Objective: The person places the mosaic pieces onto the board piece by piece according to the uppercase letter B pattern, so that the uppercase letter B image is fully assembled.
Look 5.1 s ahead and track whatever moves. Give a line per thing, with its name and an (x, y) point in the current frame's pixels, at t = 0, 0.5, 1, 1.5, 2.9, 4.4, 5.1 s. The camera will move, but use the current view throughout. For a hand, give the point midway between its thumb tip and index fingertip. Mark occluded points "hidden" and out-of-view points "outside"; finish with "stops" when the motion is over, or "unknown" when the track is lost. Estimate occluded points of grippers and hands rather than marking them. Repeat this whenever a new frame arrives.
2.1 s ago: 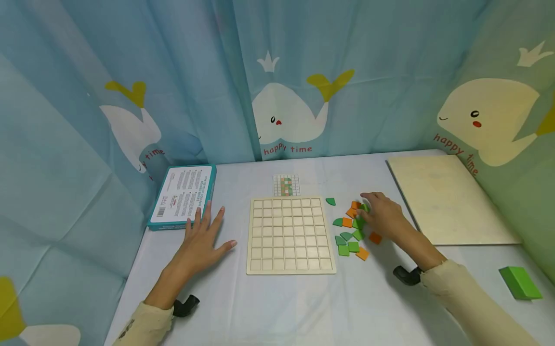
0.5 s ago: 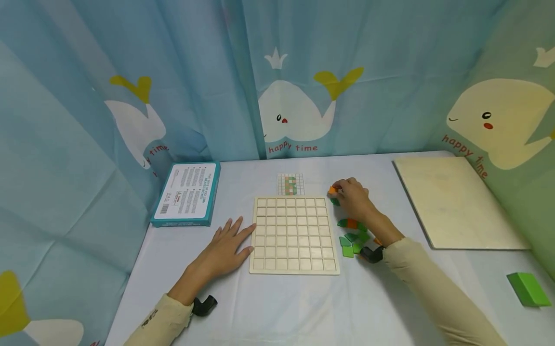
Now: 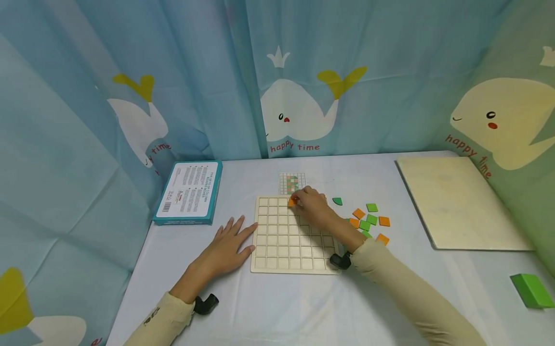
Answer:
orange square tile: (291, 203) (282, 211) stops
green square tile: (372, 208) (372, 208) (372, 208) hidden (368, 201) (295, 210) (293, 210)
right hand: (302, 205) (293, 212) (295, 212) (353, 198) (379, 202) (305, 212) (321, 202)

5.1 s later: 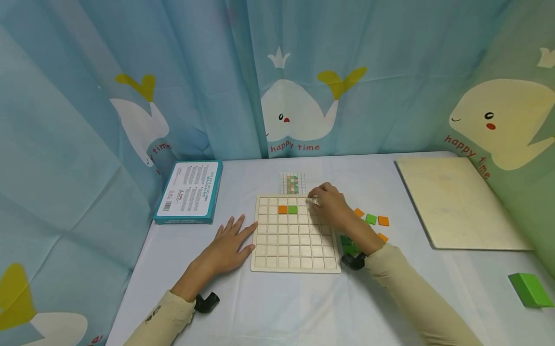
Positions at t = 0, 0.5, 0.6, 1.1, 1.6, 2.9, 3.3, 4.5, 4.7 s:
teal quarter-circle tile: (336, 201) (336, 201) (336, 200) (345, 200) (344, 197) (302, 208) stops
right hand: (321, 202) (347, 203) (348, 201) (358, 199) (355, 198) (313, 210) (311, 213) (382, 220) (382, 217)

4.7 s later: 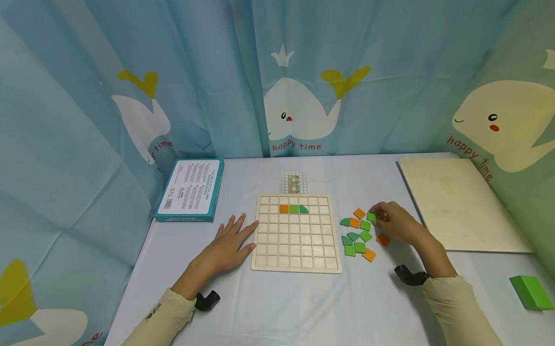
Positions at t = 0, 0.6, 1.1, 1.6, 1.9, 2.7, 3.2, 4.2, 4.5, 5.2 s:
green square tile: (371, 216) (360, 203) (306, 210) (284, 217) stops
orange square tile: (359, 213) (359, 213) (359, 213) (359, 213) (359, 213) (359, 213) (358, 212) (342, 208) (322, 213) (304, 216)
right hand: (383, 218) (372, 204) (319, 210) (295, 222) (295, 221) (366, 207) (371, 213) (353, 208) (333, 213) (315, 222)

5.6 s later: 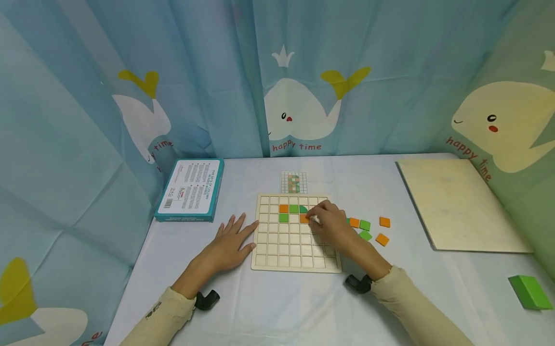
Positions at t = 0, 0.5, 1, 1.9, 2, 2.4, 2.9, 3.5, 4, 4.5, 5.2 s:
orange square tile: (384, 222) (384, 222) (384, 222) (372, 214) (365, 212) (323, 210) (285, 227) stops
right hand: (319, 221) (373, 215) (400, 224) (381, 216) (375, 213) (335, 211) (296, 229) (295, 231) (325, 223) (374, 221) (374, 219)

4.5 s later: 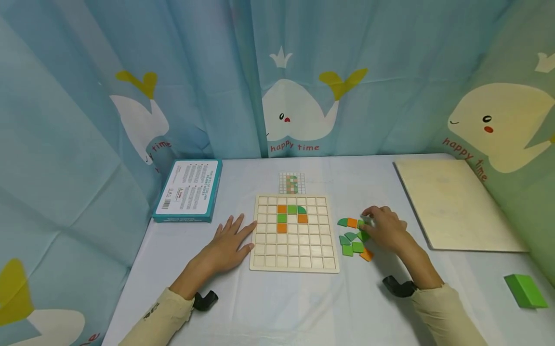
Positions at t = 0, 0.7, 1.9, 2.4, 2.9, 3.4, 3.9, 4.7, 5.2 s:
green square tile: (362, 224) (363, 219) (298, 225) (293, 229) stops
right hand: (371, 222) (372, 219) (309, 226) (304, 231) (325, 223) (350, 223) (350, 217) stops

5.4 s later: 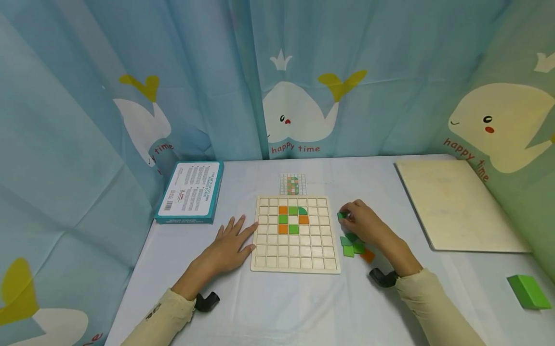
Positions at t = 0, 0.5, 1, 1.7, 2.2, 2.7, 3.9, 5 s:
teal quarter-circle tile: (342, 215) (317, 223) (305, 227) (304, 229) (303, 229) (303, 229) (303, 229) hidden
green square tile: (364, 236) (364, 236) (364, 236) (364, 236) (364, 236) hidden (368, 227) (294, 232)
right hand: (351, 217) (329, 225) (315, 233) (316, 231) (319, 229) (357, 222) (380, 229) (306, 235)

